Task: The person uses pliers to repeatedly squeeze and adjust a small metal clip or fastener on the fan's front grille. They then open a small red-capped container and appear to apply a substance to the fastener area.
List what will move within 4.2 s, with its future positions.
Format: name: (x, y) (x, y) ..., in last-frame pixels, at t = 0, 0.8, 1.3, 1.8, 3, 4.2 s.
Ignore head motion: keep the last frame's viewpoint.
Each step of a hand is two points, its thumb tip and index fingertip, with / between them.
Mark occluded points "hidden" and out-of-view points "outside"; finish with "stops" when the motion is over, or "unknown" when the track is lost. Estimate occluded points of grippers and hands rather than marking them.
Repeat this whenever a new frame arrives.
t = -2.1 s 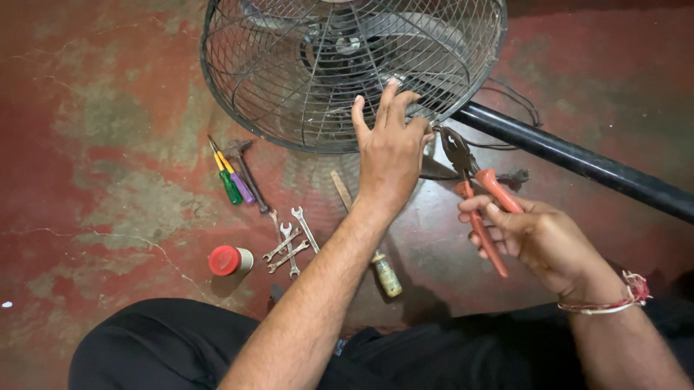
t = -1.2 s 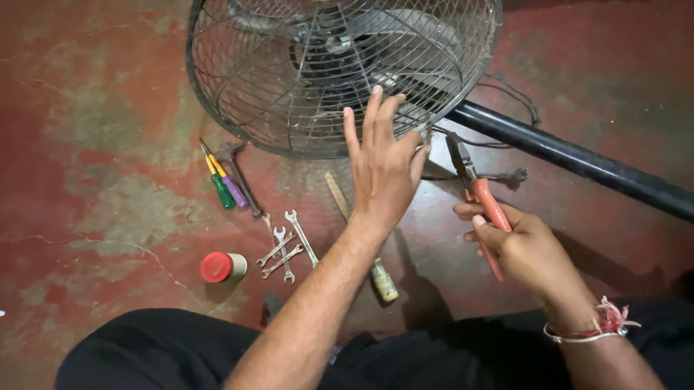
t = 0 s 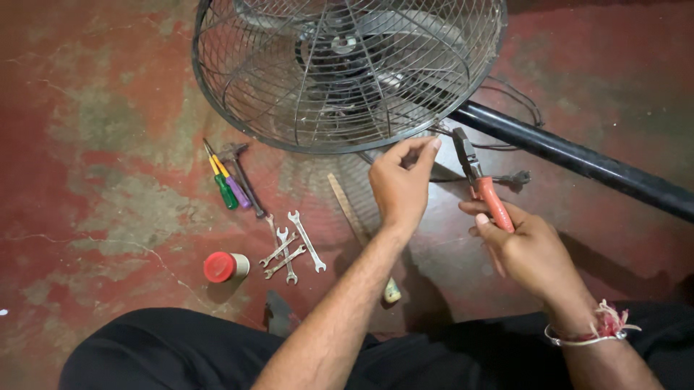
right hand: (476, 217)/(466, 198) (480, 216)/(475, 190) (482, 217)/(480, 187) (484, 216)/(480, 189) (496, 205)/(462, 203) (497, 205)/(474, 216)

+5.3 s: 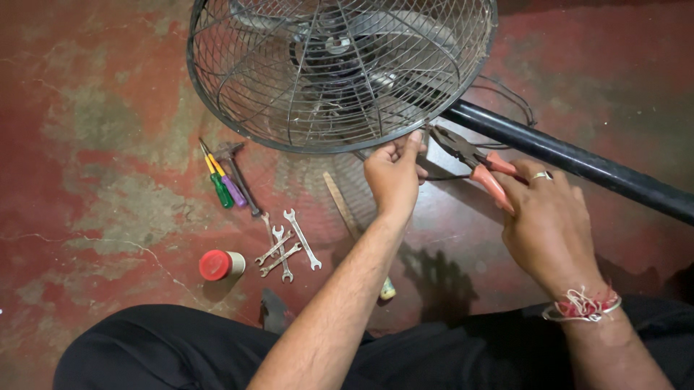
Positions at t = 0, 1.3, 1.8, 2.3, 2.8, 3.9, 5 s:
orange-handled pliers: (490, 170) (492, 173) (483, 179) (507, 160) (502, 162) (487, 178) (501, 165)
left hand: (416, 135)/(421, 143) (415, 140)/(419, 145) (414, 140)/(420, 145) (421, 142)/(427, 138) (421, 139)/(429, 142) (419, 137)/(423, 146) (413, 138)/(416, 127)
right hand: (508, 200)/(491, 171) (512, 196)/(484, 171) (497, 217)/(476, 201) (524, 204)/(518, 157) (523, 192)/(507, 155) (503, 223)/(470, 196) (495, 177)/(496, 157)

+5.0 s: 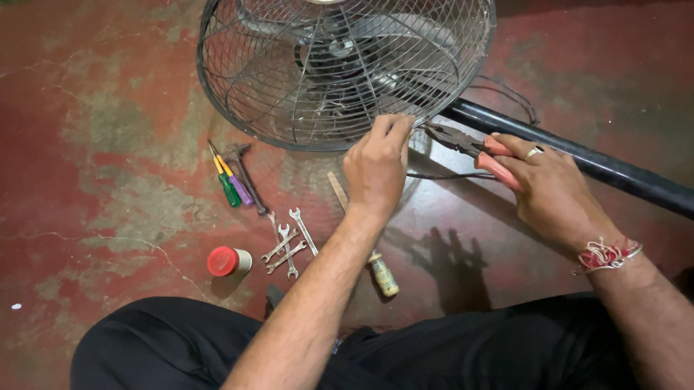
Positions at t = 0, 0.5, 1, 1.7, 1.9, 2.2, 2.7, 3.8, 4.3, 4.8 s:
orange-handled pliers: (492, 156) (477, 170) (481, 172) (492, 175) (489, 168) (487, 171) (484, 171) (478, 181) (475, 179) (476, 174)
left hand: (408, 132)/(410, 121) (408, 129)/(410, 118) (392, 136)/(410, 118) (420, 120)/(413, 112) (420, 117)/(412, 114) (421, 114)/(413, 110) (421, 120)/(416, 115) (430, 129)/(417, 109) (433, 120)/(406, 120) (431, 114)/(412, 114)
right hand: (487, 168)/(488, 149) (489, 201)/(476, 177) (499, 199)/(495, 210) (497, 209)/(487, 193) (494, 204)/(481, 182) (490, 204)/(475, 183) (490, 203)/(476, 192) (500, 232)/(497, 220) (498, 230)/(492, 223) (496, 216)/(491, 219)

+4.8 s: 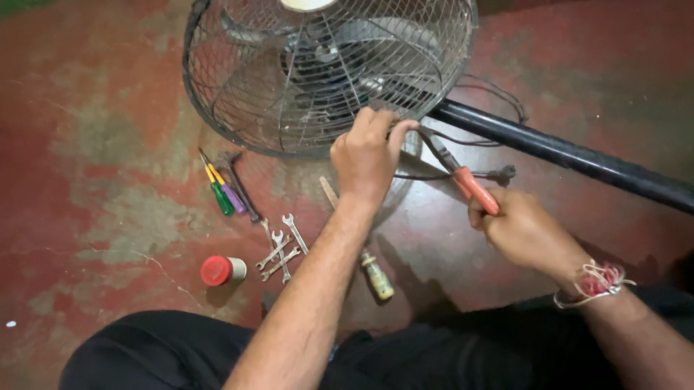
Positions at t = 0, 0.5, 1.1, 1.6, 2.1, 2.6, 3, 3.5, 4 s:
orange-handled pliers: (462, 179) (467, 180) (464, 179) (468, 177) (465, 179) (464, 181) (477, 160) (466, 169) (472, 163)
left hand: (414, 122)/(394, 123) (398, 130)/(407, 115) (406, 131)/(402, 128) (404, 135)/(402, 121) (390, 138)/(394, 130) (395, 139)/(396, 119) (391, 135)/(400, 115) (405, 138)/(395, 131) (405, 135)/(398, 124)
right hand: (484, 221)/(479, 224) (471, 212)/(463, 211) (460, 205)/(470, 215) (469, 207)/(472, 180) (471, 207)/(475, 185) (465, 210)/(472, 211) (487, 190)/(480, 157) (473, 198)/(477, 193) (474, 188)/(464, 193)

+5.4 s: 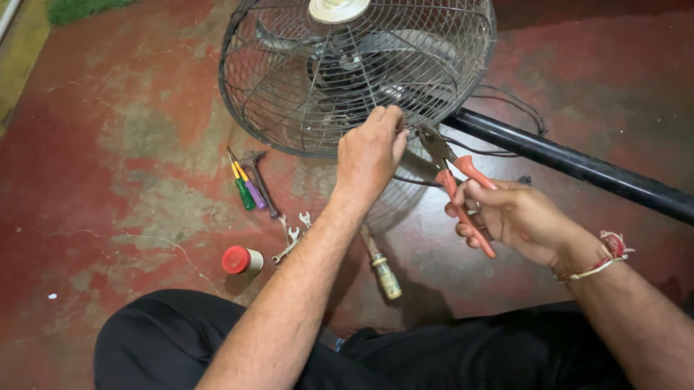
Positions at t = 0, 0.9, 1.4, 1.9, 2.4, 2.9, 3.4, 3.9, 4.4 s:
orange-handled pliers: (457, 177) (470, 181) (484, 190) (485, 189) (488, 188) (479, 184) (479, 183) (477, 189) (477, 183)
black pedestal fan with wire grille: (352, 65) (354, 68) (362, 68) (365, 69) (366, 70) (363, 70) (360, 68) (359, 73) (362, 67)
left hand: (407, 133)/(396, 123) (408, 135)/(398, 125) (430, 145)/(432, 128) (442, 148)/(431, 146) (438, 151)/(430, 156) (425, 143)/(416, 150) (425, 148)/(420, 158) (414, 154)/(406, 161) (419, 130)/(410, 134)
right hand: (474, 182)/(455, 201) (475, 210)/(468, 195) (490, 211)/(472, 208) (487, 209)/(471, 212) (489, 216)/(483, 212) (483, 212)/(474, 205) (481, 211)/(475, 210) (485, 216)/(481, 195) (479, 213)/(480, 212)

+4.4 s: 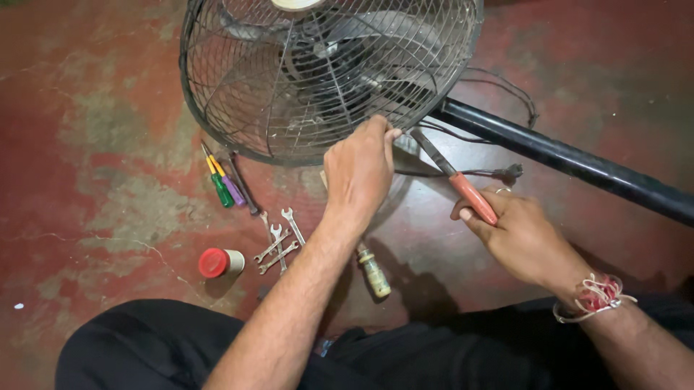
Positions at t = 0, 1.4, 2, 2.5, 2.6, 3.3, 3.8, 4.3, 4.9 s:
orange-handled pliers: (459, 182) (470, 182) (472, 179) (471, 179) (473, 178) (458, 186) (451, 182) (450, 181) (470, 171)
left hand: (395, 127)/(386, 131) (410, 137)/(403, 127) (417, 139)/(414, 133) (417, 135)/(416, 126) (419, 131)/(417, 123) (405, 128)/(404, 116) (402, 133)/(401, 124) (402, 132)/(401, 127) (389, 138)/(398, 127)
right hand: (461, 215)/(463, 213) (481, 189)/(451, 193) (490, 191)/(460, 178) (478, 191)/(449, 182) (478, 197)/(466, 206) (478, 193)/(438, 205) (476, 184)/(433, 191) (465, 193)/(440, 202) (478, 186)/(465, 190)

